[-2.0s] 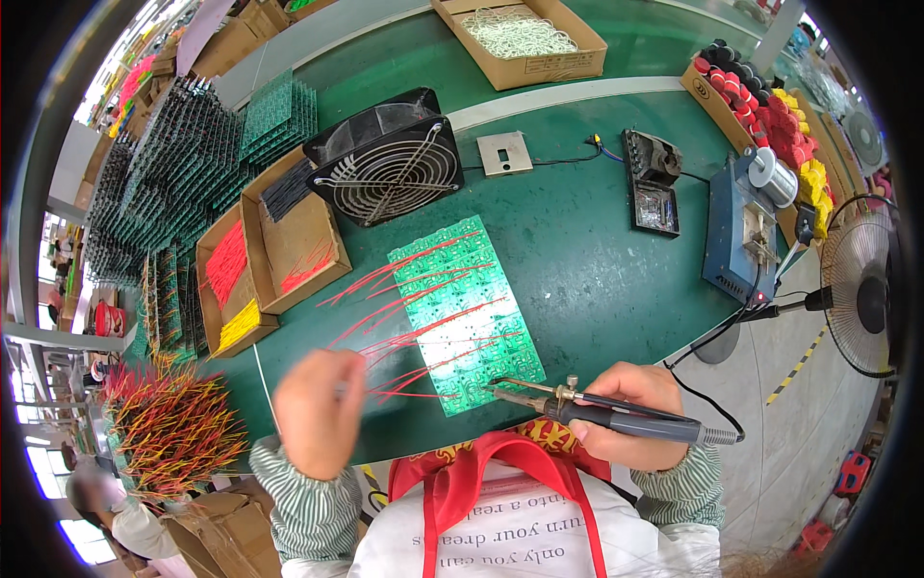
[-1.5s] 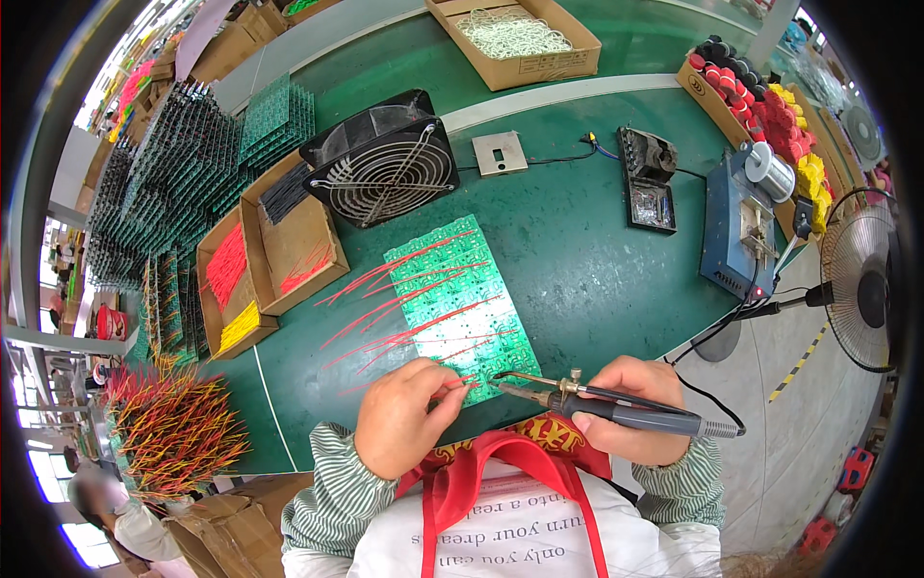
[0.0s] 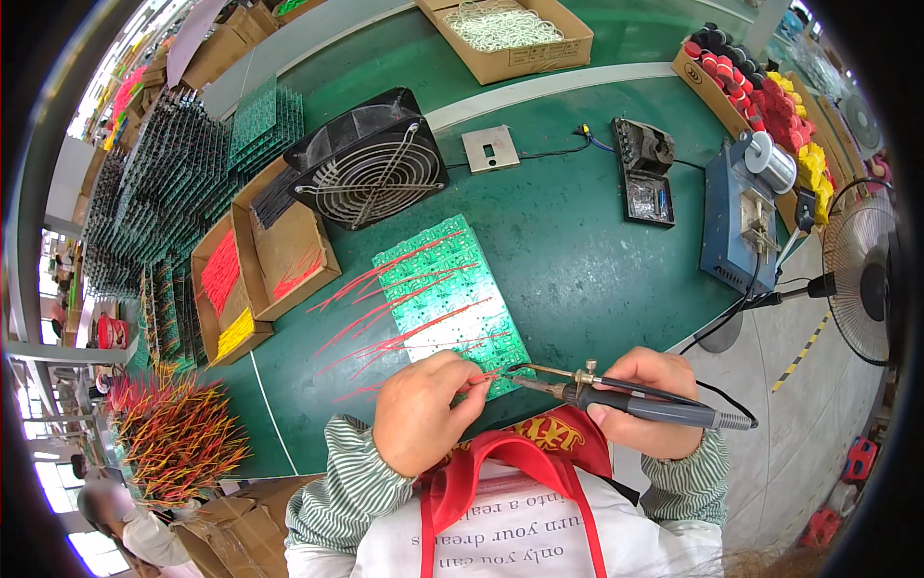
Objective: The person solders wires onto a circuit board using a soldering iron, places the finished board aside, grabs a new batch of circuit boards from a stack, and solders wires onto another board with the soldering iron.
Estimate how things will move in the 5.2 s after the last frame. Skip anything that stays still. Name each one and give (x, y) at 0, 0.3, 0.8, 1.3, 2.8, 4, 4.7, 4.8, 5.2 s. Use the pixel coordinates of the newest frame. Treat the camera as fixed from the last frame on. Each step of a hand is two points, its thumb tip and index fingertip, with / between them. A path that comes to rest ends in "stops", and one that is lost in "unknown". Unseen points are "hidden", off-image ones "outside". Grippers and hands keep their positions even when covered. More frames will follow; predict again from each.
grey soldering iron: (647, 407) (656, 407) (667, 403) (668, 397) (646, 293) (666, 298) (589, 298) (574, 294) (541, 286)
small bunch of red wires: (481, 379) (474, 378) (509, 364) (509, 366) hidden hidden hidden hidden hidden
small bunch of yellow wires: hidden hidden hidden hidden (265, 328) hidden (386, 277) (382, 277) (376, 279)
left hand: (481, 389)/(475, 381) (457, 380)/(449, 373) (506, 375)/(500, 367) (508, 376)/(503, 368) (263, 326)/(259, 320) (231, 309)/(234, 310) (390, 289)/(384, 280) stops
right hand: (596, 407)/(612, 390) (608, 407)/(627, 391) (623, 403)/(639, 386) (624, 400)/(640, 380) (620, 296)/(634, 284) (634, 290)/(646, 276) (521, 301)/(534, 275) (510, 298)/(522, 275) (475, 291)/(491, 273)

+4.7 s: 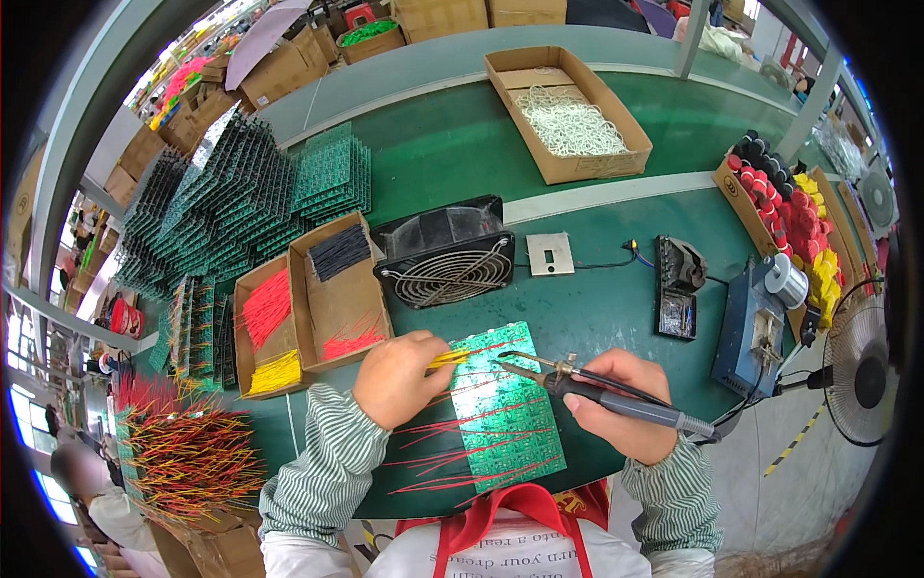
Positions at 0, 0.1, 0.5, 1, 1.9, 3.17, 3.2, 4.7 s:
grey soldering iron: (624, 403) (613, 400) (587, 390) (584, 388) (609, 381) (629, 375) (630, 373) (653, 375)
small bunch of yellow wires: (448, 358) (442, 356) (436, 357) (437, 356) (461, 350) (488, 344) (488, 343) (500, 334)
left hand: (451, 370)/(445, 360) (449, 368)/(441, 358) (448, 367)/(440, 360) (450, 366)/(441, 360) (467, 360)/(461, 351) (489, 355)/(482, 346) (487, 356)/(481, 347) (509, 344)/(499, 340)
right hand: (572, 401)/(584, 381) (564, 398)/(574, 380) (535, 388)/(547, 374) (538, 387)/(550, 373) (560, 380)/(569, 367) (580, 373)/(593, 362) (582, 373)/(595, 362) (611, 370)/(624, 356)

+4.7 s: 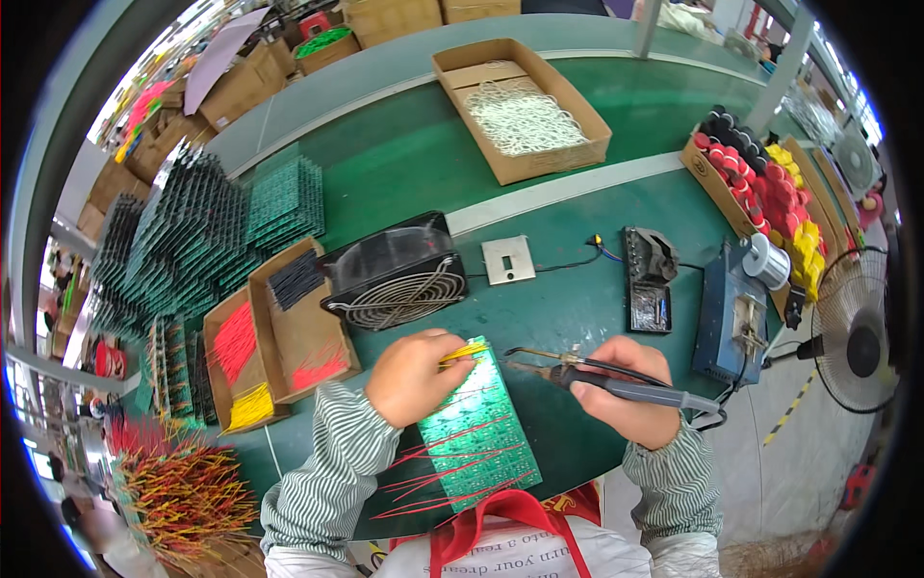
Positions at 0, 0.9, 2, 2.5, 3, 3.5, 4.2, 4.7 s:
grey soldering iron: (625, 389) (631, 391) (566, 439) (594, 434) (587, 431) (605, 430) (609, 424) (633, 421)
small bunch of yellow wires: (461, 354) (463, 354) (416, 412) (390, 403) (433, 407) (398, 390) (460, 398) (420, 362)
left hand: (470, 364)/(460, 359) (472, 368)/(464, 358) (423, 424)/(414, 413) (391, 407)/(386, 399) (443, 415)/(436, 405) (394, 395)/(386, 386) (463, 408)/(456, 400) (419, 379)/(417, 368)
right hand: (578, 387)/(592, 370) (583, 391)/(594, 374) (516, 442)/(529, 424) (543, 436)/(554, 420) (538, 433)/(549, 417) (557, 431)/(568, 415) (562, 424)/(572, 408) (584, 421)/(596, 406)

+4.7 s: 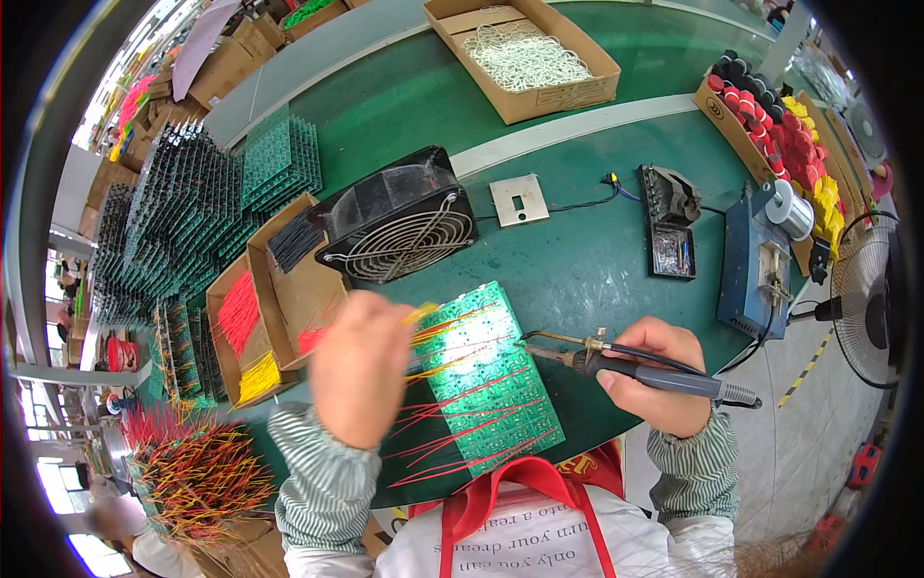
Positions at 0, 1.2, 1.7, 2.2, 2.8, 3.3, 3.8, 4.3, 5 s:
grey soldering iron: (658, 377) (668, 377) (667, 408) (625, 437) (600, 433) (602, 429) (630, 424) (632, 420) (648, 412)
small bunch of yellow wires: (419, 315) (480, 341) (267, 438) (418, 413) (424, 411) (430, 411) (453, 406) (451, 402) (476, 390)
left hand: (419, 335)/(416, 323) (479, 350)/(472, 339) (311, 422)/(311, 423) (417, 419)/(409, 412) (445, 411)/(435, 408) (447, 413)/(437, 409) (463, 406)/(456, 400) (466, 403)/(458, 399) (490, 392)/(482, 386)
right hand: (604, 377)/(616, 360) (616, 377)/(629, 360) (614, 406)/(629, 388) (566, 438)/(581, 417) (545, 437)/(559, 415) (546, 434)/(559, 412) (574, 426)/(588, 406) (576, 422)/(590, 403) (595, 412)/(608, 397)

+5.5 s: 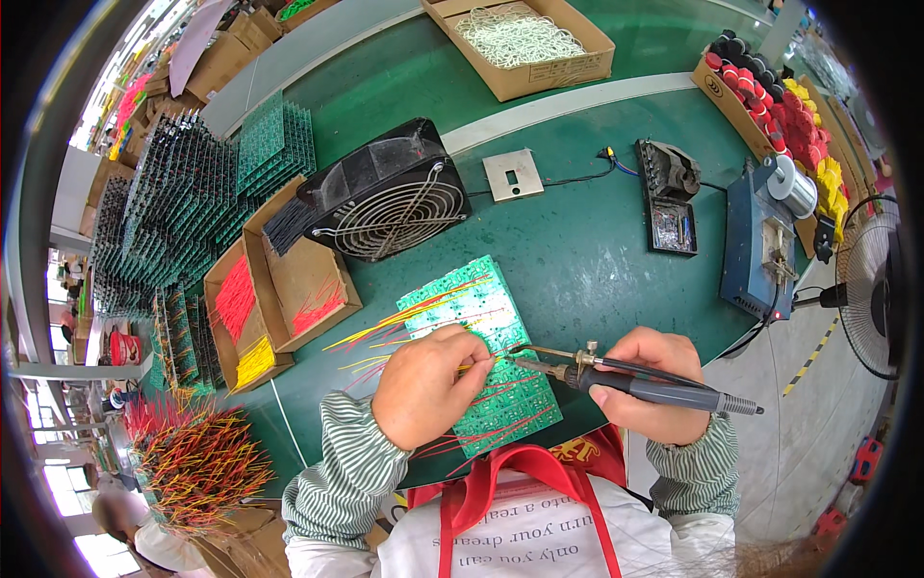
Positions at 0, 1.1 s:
grey soldering iron: (654, 390) (674, 381)
small bunch of yellow wires: (472, 366) (510, 350)
left hand: (486, 369)/(478, 364) (509, 357)/(500, 353)
right hand: (596, 390)/(612, 373) (620, 380)/(634, 362)

